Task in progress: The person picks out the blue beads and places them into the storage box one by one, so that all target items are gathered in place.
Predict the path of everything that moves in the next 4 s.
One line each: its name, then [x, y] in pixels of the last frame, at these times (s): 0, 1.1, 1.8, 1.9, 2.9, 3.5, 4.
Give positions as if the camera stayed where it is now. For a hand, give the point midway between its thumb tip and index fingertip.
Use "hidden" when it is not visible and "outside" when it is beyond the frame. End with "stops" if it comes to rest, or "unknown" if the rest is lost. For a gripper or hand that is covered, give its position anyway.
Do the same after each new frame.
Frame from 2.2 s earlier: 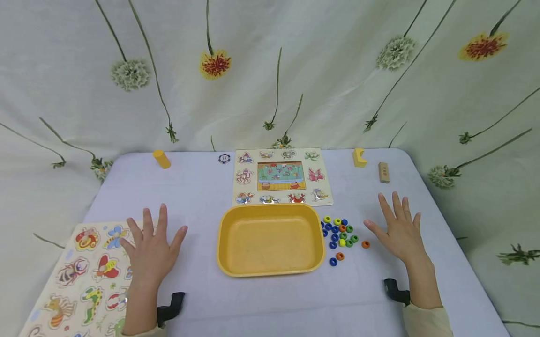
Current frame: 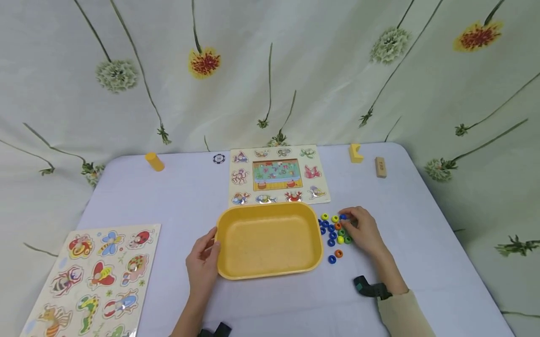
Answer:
blue bead: [343, 217] [260, 222] [250, 236] stops
blue bead: [332, 258] [332, 258] [332, 258] [332, 258] [332, 258] [333, 258] [315, 232]
right hand: [330, 216] [248, 223] [240, 234] [239, 233] [336, 231] [320, 257] [301, 236]

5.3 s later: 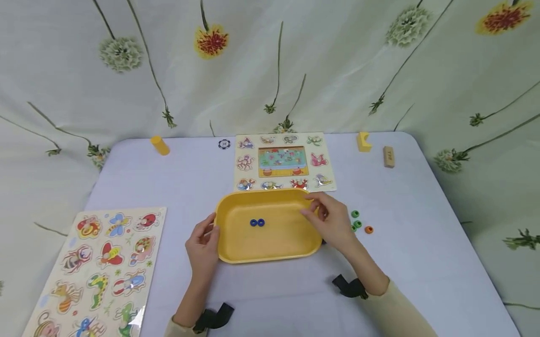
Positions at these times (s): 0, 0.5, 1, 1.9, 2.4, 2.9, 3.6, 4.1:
blue bead: [324, 241] [324, 241] [325, 239] [299, 212] [267, 219] [262, 222] stops
right hand: [291, 206] [334, 215] [312, 238] [287, 214] [256, 221] [250, 219] [327, 207] [311, 226]

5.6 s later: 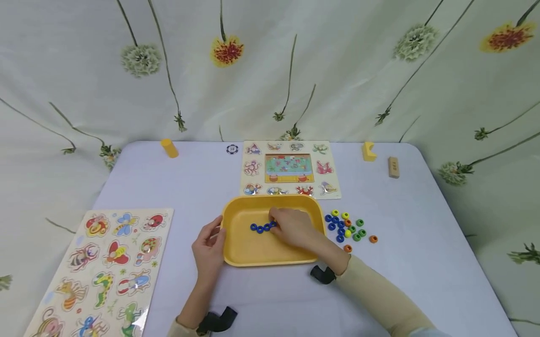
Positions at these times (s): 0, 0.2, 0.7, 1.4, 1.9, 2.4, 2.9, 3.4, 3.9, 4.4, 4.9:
blue bead: [340, 239] [340, 239] hidden hidden [341, 238] [312, 219] [268, 234] stops
right hand: [261, 226] [259, 225] [288, 222] [331, 232] [328, 238] [301, 222] [259, 233] [256, 232] [315, 213] [332, 224] [328, 230]

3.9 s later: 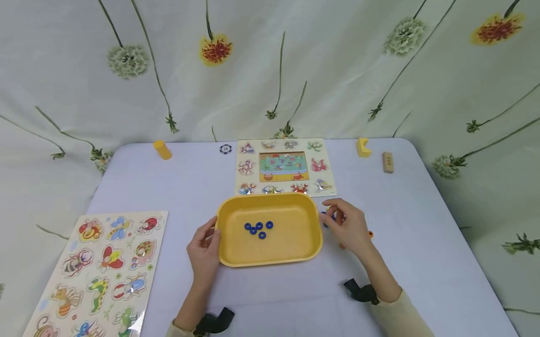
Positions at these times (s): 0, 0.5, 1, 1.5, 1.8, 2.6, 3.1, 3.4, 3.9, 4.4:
blue bead: [335, 228] [335, 228] [334, 227] [330, 209] [291, 215] [268, 230] stops
blue bead: [327, 223] [327, 223] [327, 223] [327, 223] [327, 223] [327, 223] [327, 223] [327, 223] [328, 222] [320, 211]
right hand: [309, 211] [327, 221] [323, 228] [315, 212] [280, 217] [259, 226] [317, 209] [326, 212] [316, 223] [309, 213]

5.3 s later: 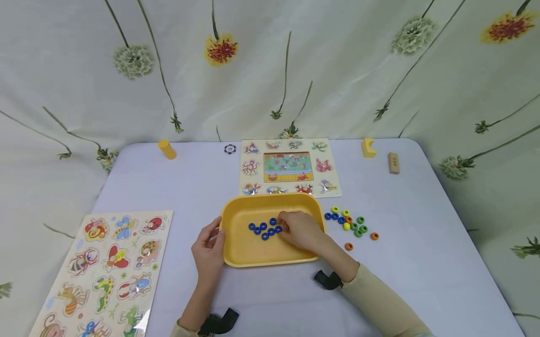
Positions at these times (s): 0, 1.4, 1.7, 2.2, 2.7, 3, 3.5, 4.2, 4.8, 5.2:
blue bead: [328, 216] [329, 216] [326, 201] [284, 218] [281, 224] stops
blue bead: [335, 216] [335, 216] [335, 216] [335, 216] [335, 216] [335, 216] [335, 216] [335, 215] [301, 208] [272, 222]
right hand: [269, 228] [315, 216] [312, 203] [272, 220] [272, 220] [304, 212] [332, 208] [324, 216] [290, 211] [261, 223]

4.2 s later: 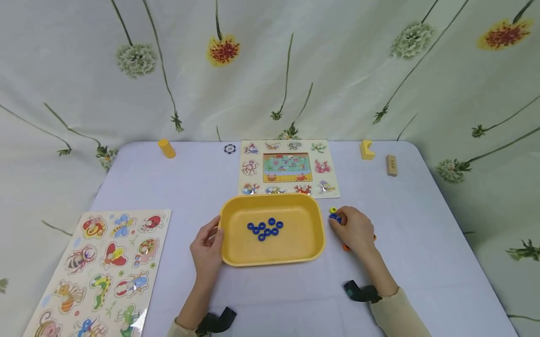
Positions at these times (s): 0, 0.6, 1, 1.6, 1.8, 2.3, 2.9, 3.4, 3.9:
blue bead: [333, 216] [300, 208] [271, 221] stops
blue bead: [339, 220] [339, 220] [339, 220] [339, 220] [339, 220] [339, 220] [340, 220] [337, 206] [281, 217]
right hand: [322, 217] [289, 211] [260, 223] [258, 222] [274, 214] [339, 208] [328, 221] [323, 208] [272, 217]

